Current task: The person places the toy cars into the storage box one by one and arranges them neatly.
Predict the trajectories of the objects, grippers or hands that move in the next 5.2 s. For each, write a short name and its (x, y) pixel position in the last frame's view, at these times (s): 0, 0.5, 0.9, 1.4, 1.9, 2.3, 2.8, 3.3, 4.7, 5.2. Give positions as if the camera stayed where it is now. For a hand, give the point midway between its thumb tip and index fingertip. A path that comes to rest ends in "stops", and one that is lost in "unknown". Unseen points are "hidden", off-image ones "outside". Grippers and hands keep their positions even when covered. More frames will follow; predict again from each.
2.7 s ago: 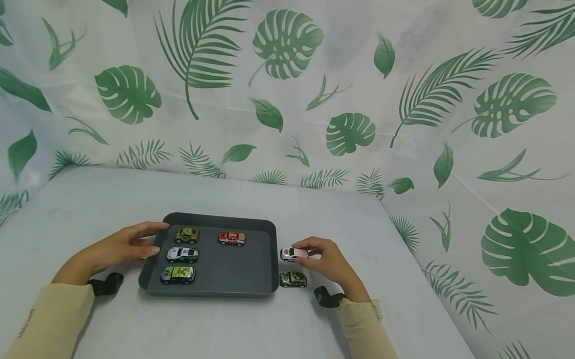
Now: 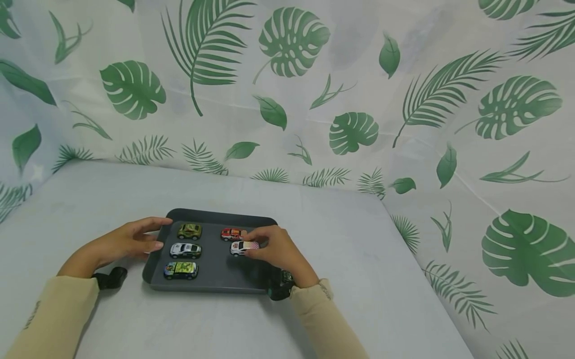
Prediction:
white and pink toy car: (244, 248) (238, 248) (234, 247) (232, 250) stops
right hand: (255, 247) (247, 247) (244, 245) (243, 248) (242, 249) (246, 244) (253, 248) (262, 249) (287, 258) (294, 264)

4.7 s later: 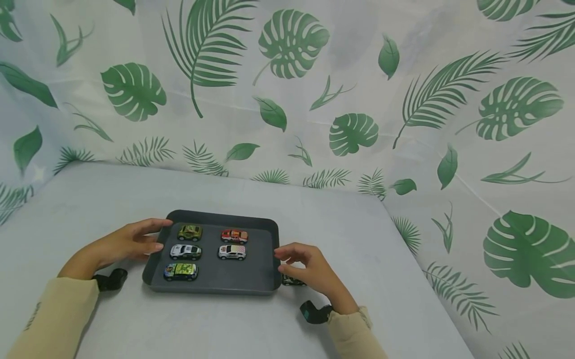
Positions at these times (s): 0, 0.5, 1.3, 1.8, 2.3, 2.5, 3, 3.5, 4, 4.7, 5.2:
dark green camouflage toy car: (293, 280) (293, 280) (295, 277) (295, 277) (296, 276) (297, 275) (299, 272) (296, 269) (293, 267) (282, 266) (275, 267)
right hand: (286, 259) (294, 265) (301, 274) (302, 277) (304, 278) (304, 276) (306, 273) (305, 270) (300, 267) (290, 266) (282, 267)

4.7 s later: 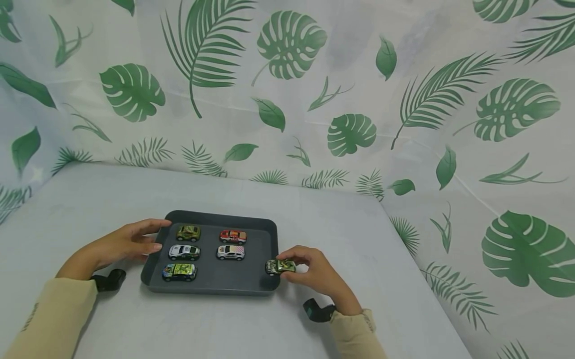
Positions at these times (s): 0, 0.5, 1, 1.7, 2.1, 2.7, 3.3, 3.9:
dark green camouflage toy car: (280, 266) (273, 267) (270, 266) (255, 264) (246, 266) (238, 267) (229, 270) (225, 270)
right hand: (288, 267) (281, 268) (277, 266) (263, 264) (255, 265) (246, 266) (238, 271) (235, 271)

